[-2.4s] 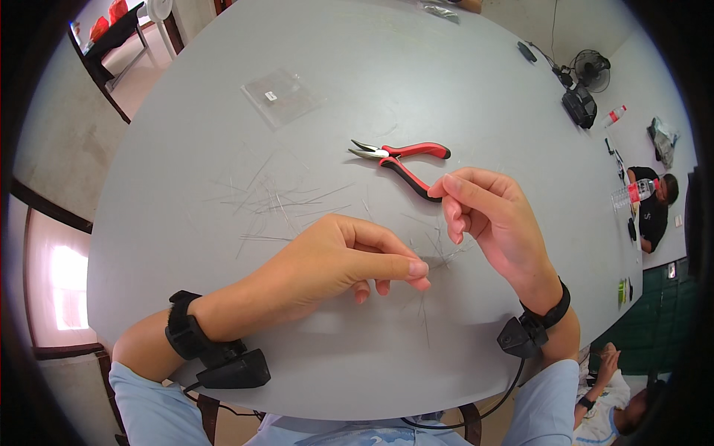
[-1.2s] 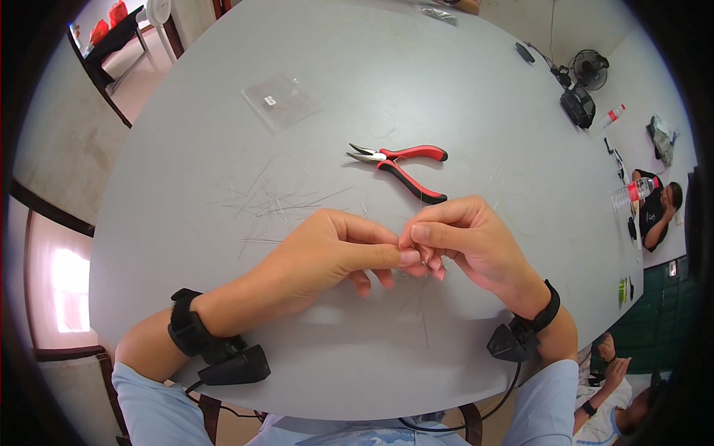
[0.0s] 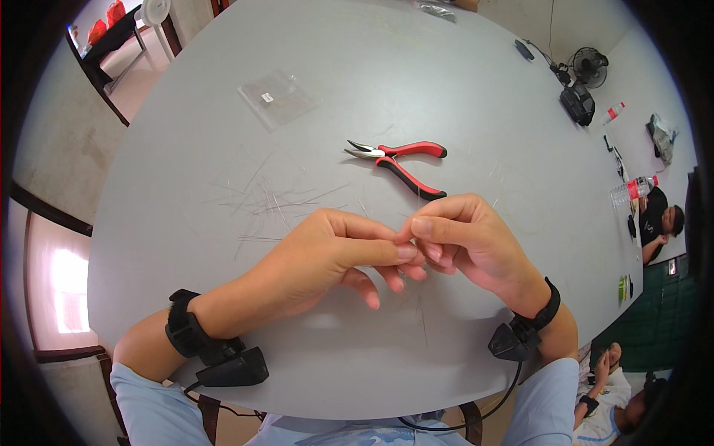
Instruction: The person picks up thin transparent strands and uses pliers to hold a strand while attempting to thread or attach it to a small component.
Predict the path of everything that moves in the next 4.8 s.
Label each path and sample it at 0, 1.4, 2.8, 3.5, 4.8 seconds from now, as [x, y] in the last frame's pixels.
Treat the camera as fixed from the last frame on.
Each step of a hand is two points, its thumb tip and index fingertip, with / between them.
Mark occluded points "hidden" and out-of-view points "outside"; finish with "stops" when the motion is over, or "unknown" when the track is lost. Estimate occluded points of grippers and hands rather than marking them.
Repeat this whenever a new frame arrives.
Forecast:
thin transparent strand: [415, 239] [466, 146] [411, 228] [464, 154] [422, 273]
thin metal needle: [418, 256] [431, 323] [421, 262] [426, 321] [422, 283]
left hand: [409, 245]/[417, 258] [420, 319]/[418, 325] [411, 264]/[418, 269] [417, 319]/[416, 325] [406, 275]/[403, 264]
right hand: [421, 219]/[402, 240] [476, 142]/[475, 161] [422, 217]/[402, 219] [482, 150]/[459, 167] [425, 270]/[425, 285]

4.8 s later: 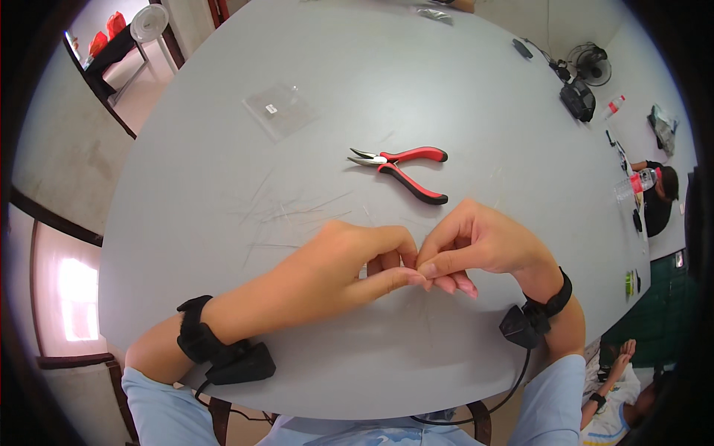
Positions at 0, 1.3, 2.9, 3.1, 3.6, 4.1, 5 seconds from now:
thin transparent strand: [424, 274] [405, 245] [414, 251] [414, 250] [412, 253] [414, 254] [407, 244]
thin metal needle: [424, 284] [402, 237] [299, 208] hidden hidden hidden hidden
left hand: [408, 276]/[406, 266] [396, 235]/[382, 257] [287, 204]/[284, 203] [283, 187]/[285, 181] [359, 224]/[376, 214] [358, 217]/[362, 211] [357, 234]/[353, 230]
right hand: [426, 271]/[427, 285] [410, 241]/[405, 256] [417, 241]/[420, 256] [418, 240]/[421, 256] [419, 243]/[420, 259] [420, 248]/[421, 263] unknown

